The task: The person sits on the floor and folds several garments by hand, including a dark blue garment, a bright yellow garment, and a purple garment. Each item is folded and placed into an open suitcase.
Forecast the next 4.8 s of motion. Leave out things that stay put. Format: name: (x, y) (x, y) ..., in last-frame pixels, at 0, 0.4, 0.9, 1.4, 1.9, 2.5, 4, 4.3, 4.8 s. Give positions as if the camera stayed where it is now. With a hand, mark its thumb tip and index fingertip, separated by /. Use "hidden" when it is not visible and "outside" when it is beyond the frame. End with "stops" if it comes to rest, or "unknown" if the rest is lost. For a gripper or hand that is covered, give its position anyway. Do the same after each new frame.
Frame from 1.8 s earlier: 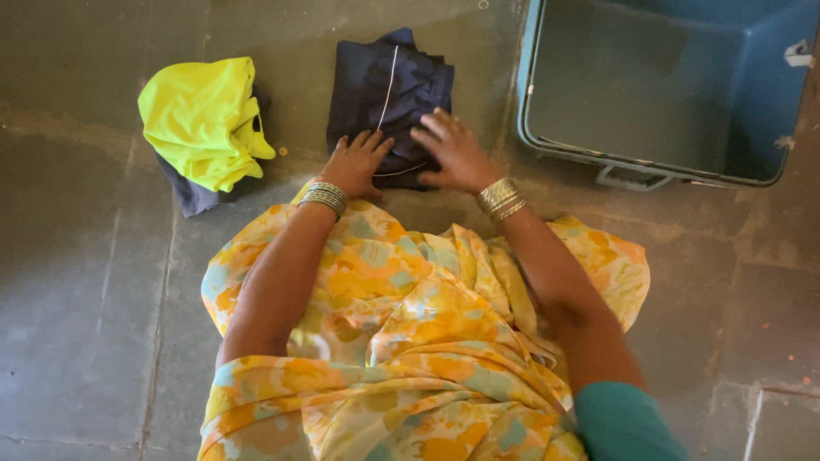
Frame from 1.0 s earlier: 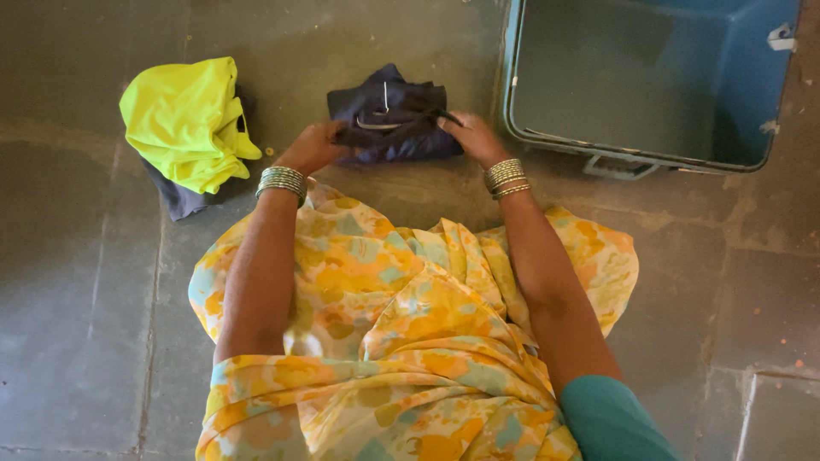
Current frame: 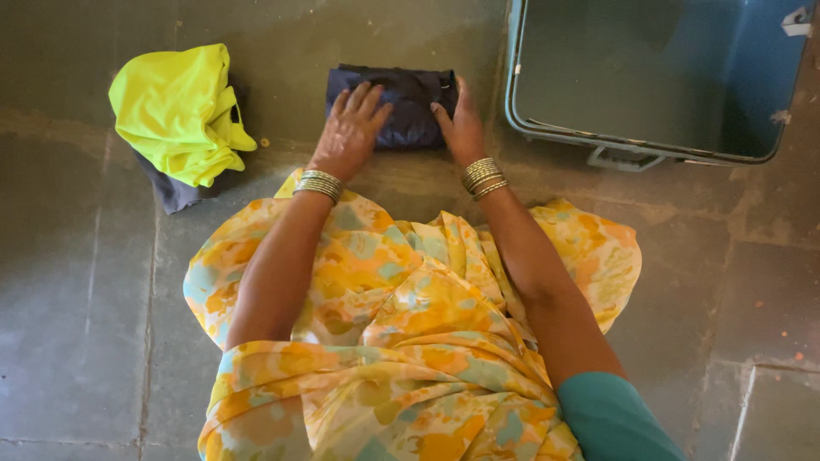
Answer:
dark blue garment: (395, 109) (392, 114) (394, 142) (386, 149) (549, 55) (624, 62) (560, 41) stops
left hand: (374, 126)/(390, 101) (367, 154)/(382, 102) (355, 143)/(377, 119) (311, 121)/(309, 115) (342, 156)/(316, 121) (337, 158)/(315, 120) (338, 161)/(314, 117) (323, 163)/(315, 119) (337, 161)/(315, 119)
right hand: (433, 104)/(461, 74) (424, 125)/(404, 92) (422, 160)/(398, 113) (415, 159)/(402, 123) (585, 60)/(600, 13) (604, 68)/(612, 67) (536, 83)/(550, 65) (530, 92)/(529, 64) (444, 143)/(445, 115)

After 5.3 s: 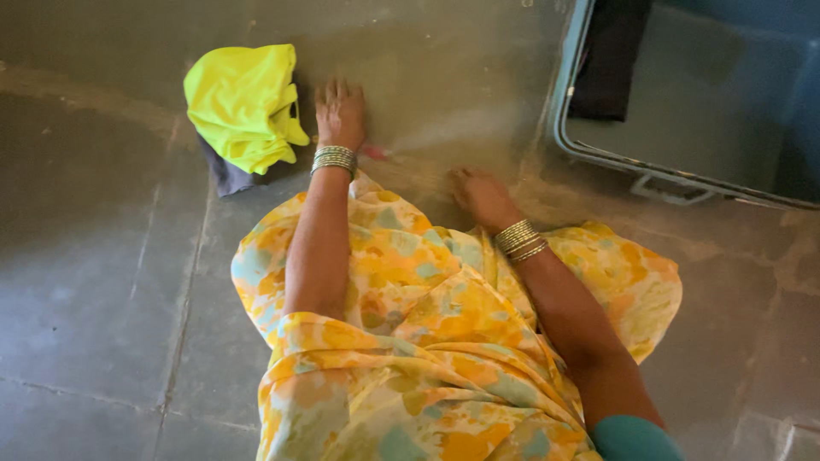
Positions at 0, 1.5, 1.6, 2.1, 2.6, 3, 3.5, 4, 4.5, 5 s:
bright yellow garment: (243, 105) (453, 110) (452, 108) (455, 106) (451, 101) (448, 104) (439, 129) (443, 135) (464, 120) (468, 119)
left hand: (360, 104)/(355, 88) (439, 158)/(445, 137) (431, 155)/(446, 129) (390, 119)/(390, 104) (411, 131)/(387, 101) (421, 139)/(432, 120) (403, 136)/(380, 104) (415, 142)/(406, 132) (426, 118)/(409, 58) (420, 106)/(421, 91)
right hand: (452, 194)/(451, 174) (493, 165)/(498, 133) (494, 166)/(495, 132) (501, 158)/(513, 123) (482, 164)/(481, 143) (486, 160)/(498, 134) (469, 162)/(475, 170) (467, 143)/(474, 146) (502, 132)/(530, 85) (527, 127)/(522, 106)

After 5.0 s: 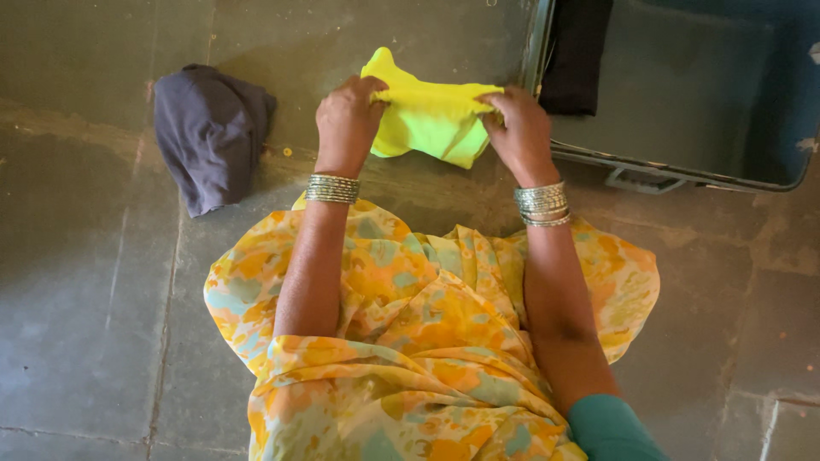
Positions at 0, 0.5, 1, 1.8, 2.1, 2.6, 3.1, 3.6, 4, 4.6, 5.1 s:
bright yellow garment: (430, 113) (420, 114) (420, 112) (419, 146) (426, 151) (426, 172) (433, 188) (421, 109) (414, 140) (445, 167) (399, 118)
left hand: (383, 103)/(382, 89) (358, 165)/(353, 145) (390, 140)/(370, 93) (421, 217)/(428, 221) (420, 179)/(427, 177) (383, 143)/(380, 133) (411, 158)/(416, 132) (381, 96)/(388, 86) (392, 131)/(385, 120) (420, 159)/(411, 158) (380, 104)/(383, 107)
right hand: (487, 115)/(480, 95) (492, 153)/(479, 142) (456, 147)/(451, 127) (471, 143)/(459, 120) (466, 148)/(462, 139) (461, 153)/(467, 153) (444, 143)/(421, 113) (456, 82)/(449, 76) (467, 148)/(460, 141) (415, 174)/(440, 137) (409, 180)/(392, 135)

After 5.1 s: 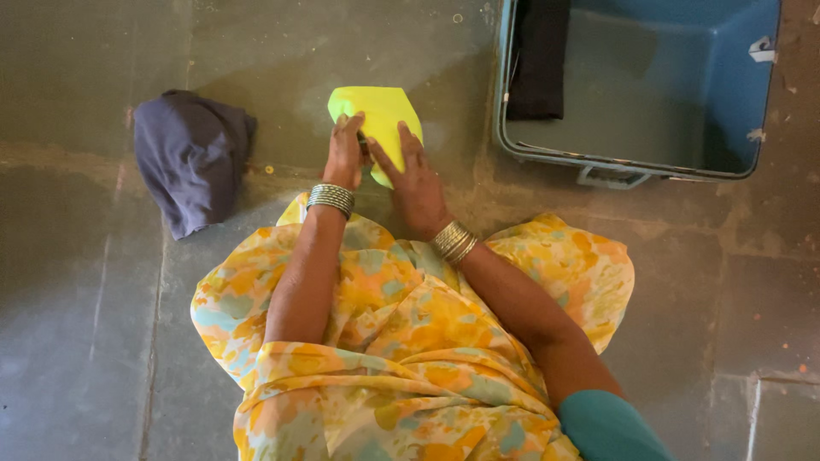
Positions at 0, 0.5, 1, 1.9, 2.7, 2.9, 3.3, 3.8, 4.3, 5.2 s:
bright yellow garment: (379, 125) (489, 156) (632, 53) (591, 84) stops
purple garment: (191, 159) (191, 159) (191, 159) (191, 159) (209, 137) (225, 132) (377, 120) (402, 148) (406, 152) (405, 159)
left hand: (360, 112)/(364, 114) (346, 97)/(355, 123) (374, 126)/(368, 140) (305, 114)/(298, 109) (226, 171)/(210, 162) (222, 146)/(212, 134) (294, 120)/(307, 120) (331, 153)/(317, 140) (383, 196)/(371, 203) (393, 196)/(407, 147)
right hand: (392, 187)/(372, 143) (537, 151)/(506, 130) (654, 89)/(631, 54) (441, 229)/(427, 218) (443, 212)/(444, 204) (441, 204)/(443, 199) (444, 189)/(449, 182) (453, 169)/(457, 165) (427, 197)/(436, 179) (409, 204)/(410, 185)

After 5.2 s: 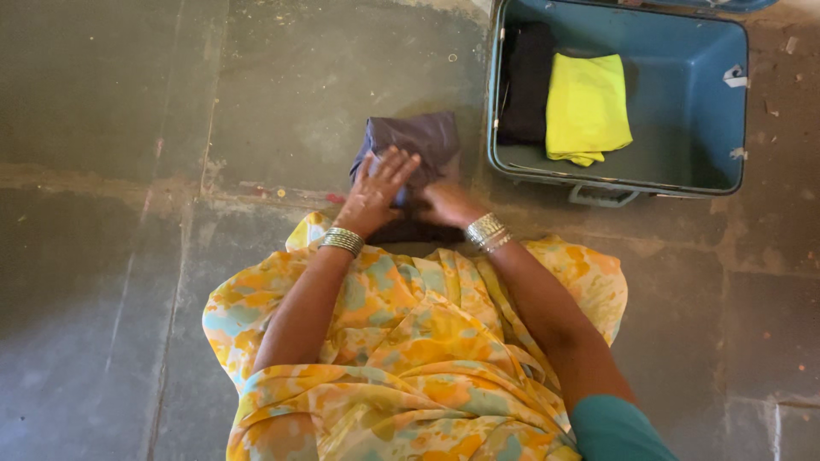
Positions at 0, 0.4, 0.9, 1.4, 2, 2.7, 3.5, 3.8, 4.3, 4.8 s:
purple garment: (410, 172) (406, 177) (396, 124) (312, 138) (281, 166) (318, 143) (265, 189) (270, 191) (259, 191) (248, 192)
left hand: (400, 209)/(412, 161) (414, 258)/(414, 249) (385, 199)/(392, 196) (206, 169)/(203, 174) (210, 210)/(170, 212) (227, 248)/(225, 236) (189, 201)/(172, 199) (283, 152)/(259, 154) (310, 151)/(304, 153) (279, 149)/(262, 145)
right hand: (416, 217)/(416, 200) (435, 199)/(430, 190) (412, 122)/(428, 88) (336, 188)/(329, 142) (366, 134)/(351, 131) (402, 128)/(397, 109) (392, 167)/(387, 155) (388, 162)/(389, 143) (368, 150)/(374, 140) (379, 137)/(386, 123)

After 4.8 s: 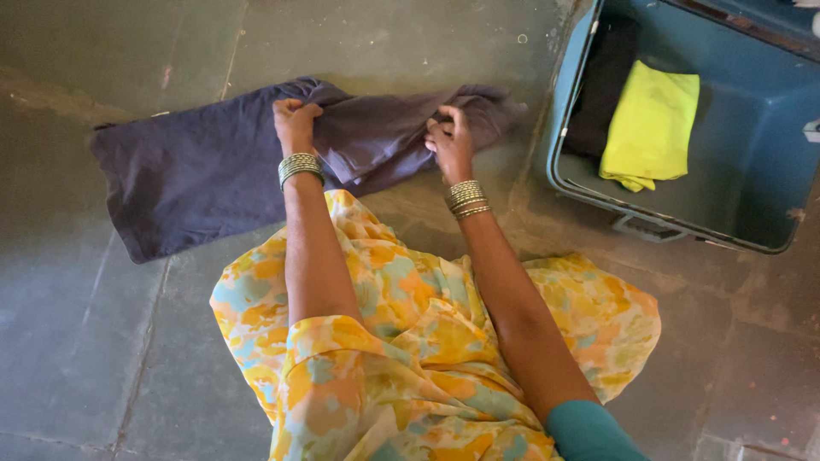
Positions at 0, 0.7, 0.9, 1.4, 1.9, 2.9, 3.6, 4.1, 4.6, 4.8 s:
purple garment: (284, 154) (292, 141) (291, 141) (291, 143) (297, 147) (300, 145) (304, 148) (313, 153) (316, 157) (320, 158)
left hand: (316, 111)/(299, 104) (360, 95)/(341, 62) (361, 98)/(341, 71) (357, 94)/(350, 84) (386, 115)/(386, 97) (419, 141)/(418, 114) (400, 147)/(402, 128) (336, 135)/(330, 129) (167, 219)/(134, 232) (185, 223)/(156, 228)
right hand: (430, 123)/(438, 109) (437, 67)/(473, 20) (422, 90)/(443, 67) (435, 91)/(440, 40) (460, 92)/(454, 73) (448, 70)/(456, 30) (476, 145)/(477, 120) (463, 166)/(471, 135) (474, 164)/(480, 137) (474, 164)/(481, 133)

